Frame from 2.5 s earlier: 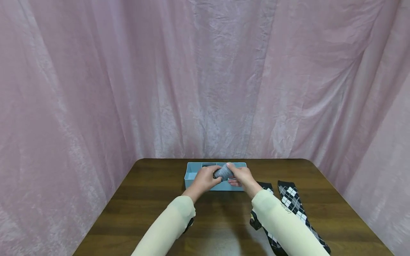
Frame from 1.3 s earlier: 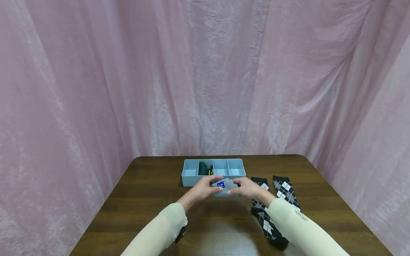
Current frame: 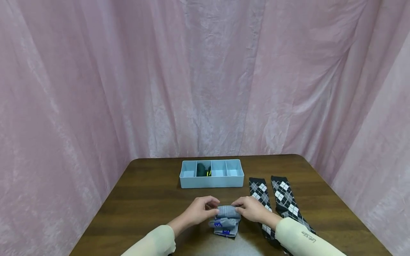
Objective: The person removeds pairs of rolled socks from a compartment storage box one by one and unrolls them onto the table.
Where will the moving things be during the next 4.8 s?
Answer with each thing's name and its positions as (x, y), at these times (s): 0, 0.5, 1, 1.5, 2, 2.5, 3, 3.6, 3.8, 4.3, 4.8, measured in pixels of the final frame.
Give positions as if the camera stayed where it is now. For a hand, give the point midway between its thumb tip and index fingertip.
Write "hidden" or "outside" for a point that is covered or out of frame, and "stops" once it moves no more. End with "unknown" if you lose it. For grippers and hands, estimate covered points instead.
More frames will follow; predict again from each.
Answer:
gray ankle sock with blue logo: (224, 223) (226, 224) (226, 224) (225, 224) (226, 222) (225, 221) (226, 219) (226, 218) (226, 217) stops
left hand: (218, 207) (218, 220) (218, 228) stops
right hand: (231, 206) (231, 205) (229, 205) (226, 205) (228, 200) (225, 206) (224, 199) (227, 201) (227, 200) (227, 194) (226, 196)

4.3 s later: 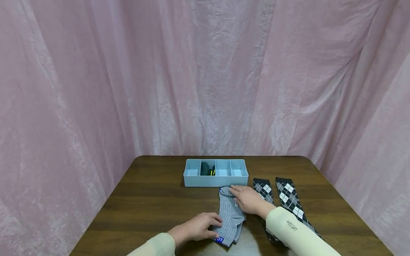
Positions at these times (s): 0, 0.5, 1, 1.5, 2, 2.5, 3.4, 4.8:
gray ankle sock with blue logo: (229, 215) (229, 214) (231, 214) (226, 212) (220, 210) (220, 210) (215, 210) (217, 210)
gray ankle sock with blue logo: hidden hidden hidden (226, 231) (220, 225) (226, 224) (213, 223) hidden
left hand: (219, 230) (219, 230) (225, 230) (212, 228) (200, 219) (207, 221) (195, 212) (206, 207)
right hand: (230, 194) (230, 196) (230, 195) (232, 197) (236, 200) (233, 199) (235, 213) (231, 220)

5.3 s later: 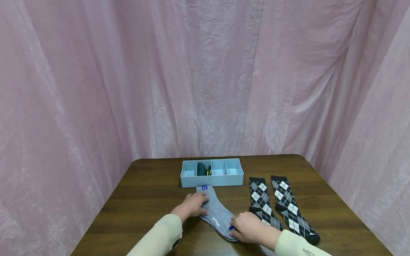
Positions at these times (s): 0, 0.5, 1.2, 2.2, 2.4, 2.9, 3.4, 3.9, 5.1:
gray ankle sock with blue logo: (217, 211) (219, 214) (218, 213) (218, 215) (218, 215) (219, 215) (218, 215) (218, 214) (230, 211)
right hand: (229, 230) (227, 237) (218, 224) (228, 198) (228, 198) (225, 202) (223, 209) (222, 206) (237, 205)

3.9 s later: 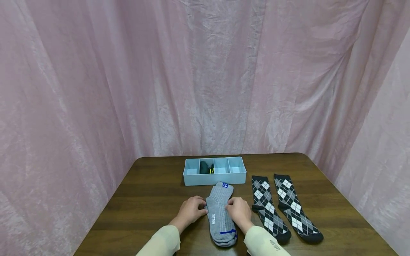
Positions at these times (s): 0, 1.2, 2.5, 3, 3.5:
gray ankle sock with blue logo: (220, 213) (232, 210) (241, 210) (239, 211) (241, 214)
left hand: (205, 208) (206, 209) (214, 212) (210, 212) (207, 199)
right hand: (225, 204) (240, 203) (234, 217) (231, 218) (236, 197)

